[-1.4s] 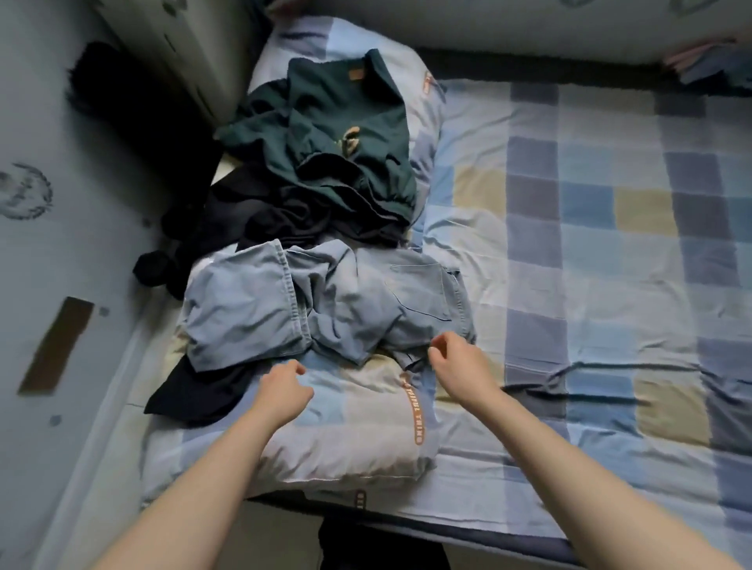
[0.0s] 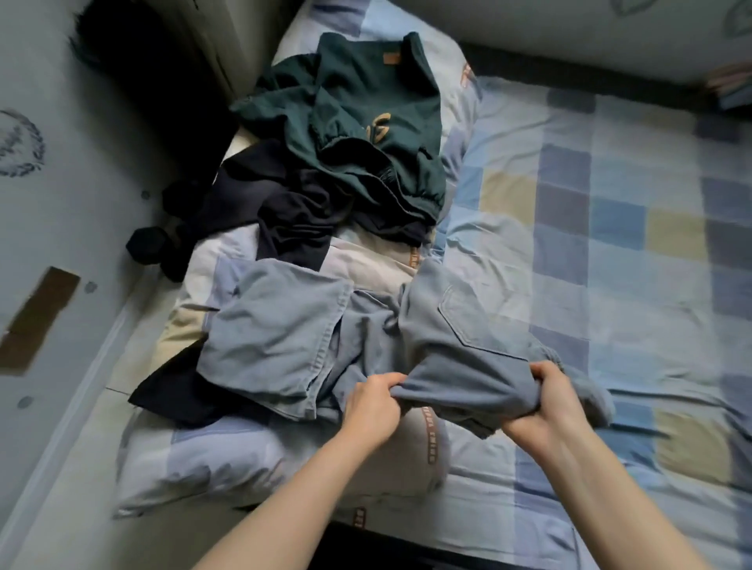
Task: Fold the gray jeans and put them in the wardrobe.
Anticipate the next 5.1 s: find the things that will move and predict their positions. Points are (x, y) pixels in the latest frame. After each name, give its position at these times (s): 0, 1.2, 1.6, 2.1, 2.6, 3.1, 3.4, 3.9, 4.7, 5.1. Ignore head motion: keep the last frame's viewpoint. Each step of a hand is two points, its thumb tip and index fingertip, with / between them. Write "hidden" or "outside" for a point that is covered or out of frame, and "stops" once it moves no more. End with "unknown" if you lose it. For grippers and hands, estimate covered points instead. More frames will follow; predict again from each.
gray jeans: (394, 343) (395, 528) outside outside outside outside outside hidden hidden hidden
left hand: (388, 401)/(412, 380) (462, 525)/(401, 516) unknown
right hand: (511, 370)/(497, 353) outside (609, 552)/(675, 448) outside outside outside outside unknown

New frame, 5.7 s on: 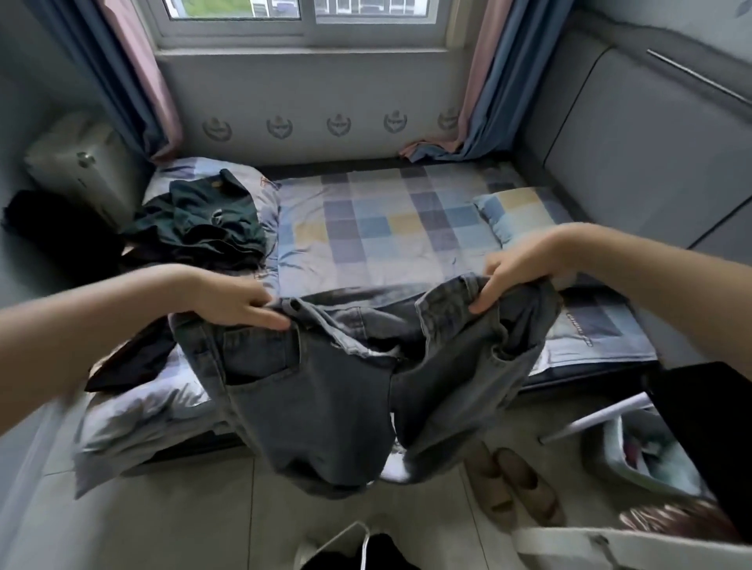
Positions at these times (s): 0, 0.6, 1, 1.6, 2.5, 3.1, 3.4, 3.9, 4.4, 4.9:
gray jeans: (370, 382) (354, 465) (413, 397) (489, 448) (461, 420) (400, 332) (399, 277) (375, 255) (373, 301) (373, 301)
left hand: (288, 324)/(251, 312) (187, 440)/(191, 414) (311, 193)/(360, 153) (422, 276)/(424, 252) (409, 239)/(385, 241) (355, 183)/(346, 173) (351, 158)/(332, 153) (332, 162)/(327, 154) (335, 228)/(336, 221) (394, 291)/(401, 290)
right hand: (475, 314)/(490, 315) (528, 495)/(530, 494) (669, 385)/(709, 405) outside outside (551, 221)/(612, 234) (501, 173)/(545, 170) (454, 178)/(456, 162) (430, 235)/(428, 232) (437, 272)/(439, 273)

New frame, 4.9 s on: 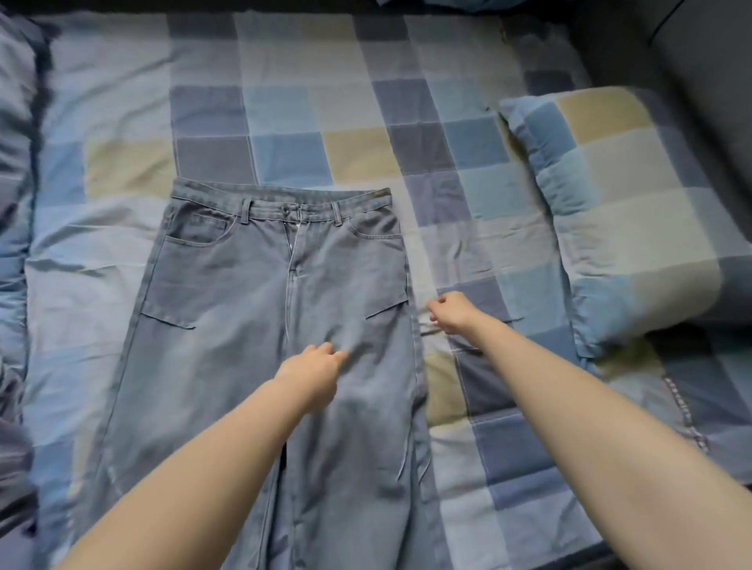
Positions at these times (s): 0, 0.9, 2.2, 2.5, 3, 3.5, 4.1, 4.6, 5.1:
gray jeans: (276, 376) (279, 371) (210, 403) (230, 418) (205, 460) (201, 463) (196, 469) (199, 484) (204, 481)
left hand: (323, 372)/(344, 354) (391, 382)/(391, 371) (127, 492)/(108, 505) (164, 540)/(147, 525) outside outside outside outside outside
right hand: (431, 307)/(437, 318) (392, 262)/(402, 269) (249, 343)/(255, 326) (267, 487)/(273, 510) outside outside outside outside outside

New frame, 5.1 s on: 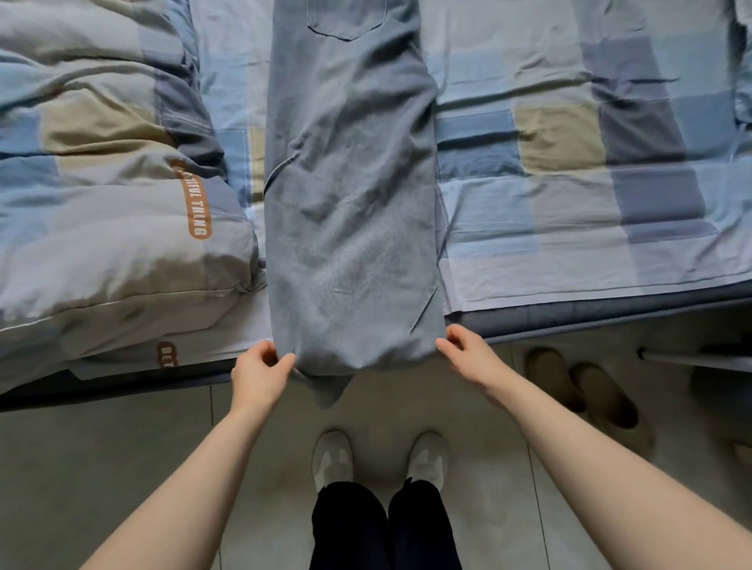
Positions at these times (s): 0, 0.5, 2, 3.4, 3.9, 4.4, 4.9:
gray jeans: (353, 188) (357, 194) (356, 274) (350, 166) (350, 179) (349, 119) (346, 30)
left hand: (289, 359)/(283, 367) (291, 383)/(287, 375) (298, 510)/(300, 478) (291, 336)/(284, 339) (283, 353)/(259, 365) (246, 263)/(253, 250) (249, 39)/(230, 35)
right hand: (436, 342)/(445, 352) (426, 349)/(432, 355) (420, 487)/(414, 453) (423, 325)/(437, 323) (427, 336)/(427, 352) (452, 272)/(448, 234) (469, 45)/(450, 49)

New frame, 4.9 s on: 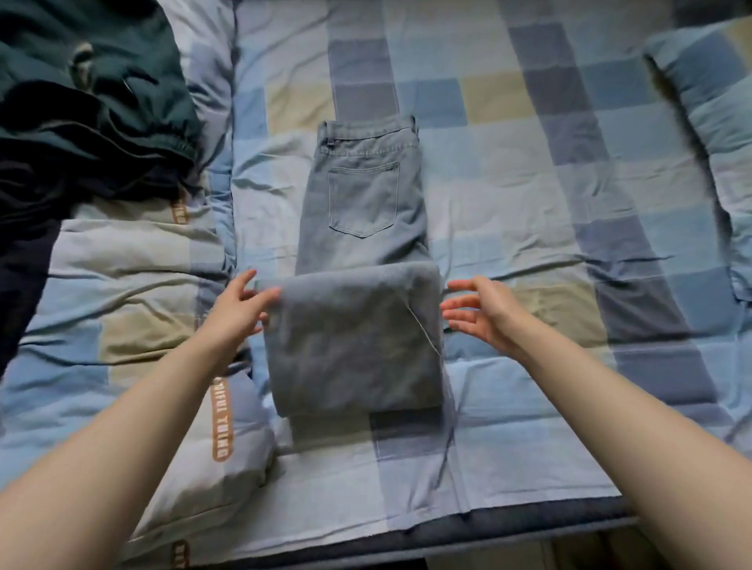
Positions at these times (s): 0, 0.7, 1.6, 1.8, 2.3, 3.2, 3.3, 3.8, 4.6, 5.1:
gray jeans: (358, 276) (366, 269) (364, 278) (361, 282) (356, 274) (358, 282) (359, 290) (377, 387) (360, 306) (377, 287)
left hand: (277, 290)/(262, 274) (305, 321)/(303, 309) (328, 367)/(341, 342) (322, 374)/(338, 345) (308, 311)/(306, 312) (296, 355)/(294, 353) (298, 369)/(296, 366) (300, 462)/(284, 434) (308, 325)/(302, 323) (313, 272)/(314, 289)
right hand: (465, 289)/(449, 290) (427, 329)/(427, 334) (411, 268)/(427, 266) (409, 260)/(412, 259) (404, 264)/(398, 275) (413, 331)/(411, 326) (418, 354)/(416, 349) (463, 441)/(477, 412) (405, 296)/(412, 298) (428, 251)/(433, 261)

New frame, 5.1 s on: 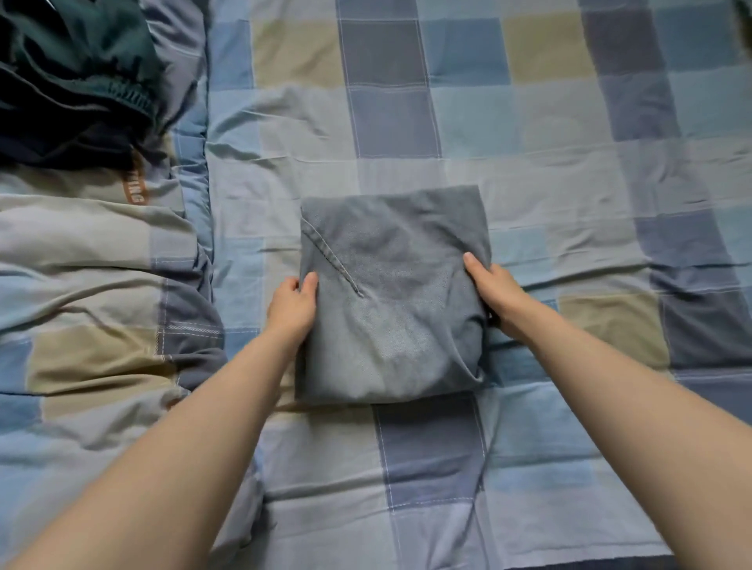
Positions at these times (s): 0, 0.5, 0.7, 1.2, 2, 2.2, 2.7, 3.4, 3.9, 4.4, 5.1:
gray jeans: (394, 294) (394, 289) (394, 294) (391, 295) (551, 512) outside hidden hidden hidden hidden hidden
left hand: (313, 273)/(313, 293) (319, 329)/(321, 328) (312, 332)/(318, 353) (331, 274)/(321, 285) (408, 433)/(401, 428) outside unknown
right hand: (461, 250)/(463, 260) (465, 320)/(469, 329) (473, 329)/(471, 341) (448, 263)/(471, 286) outside/(663, 468) unknown

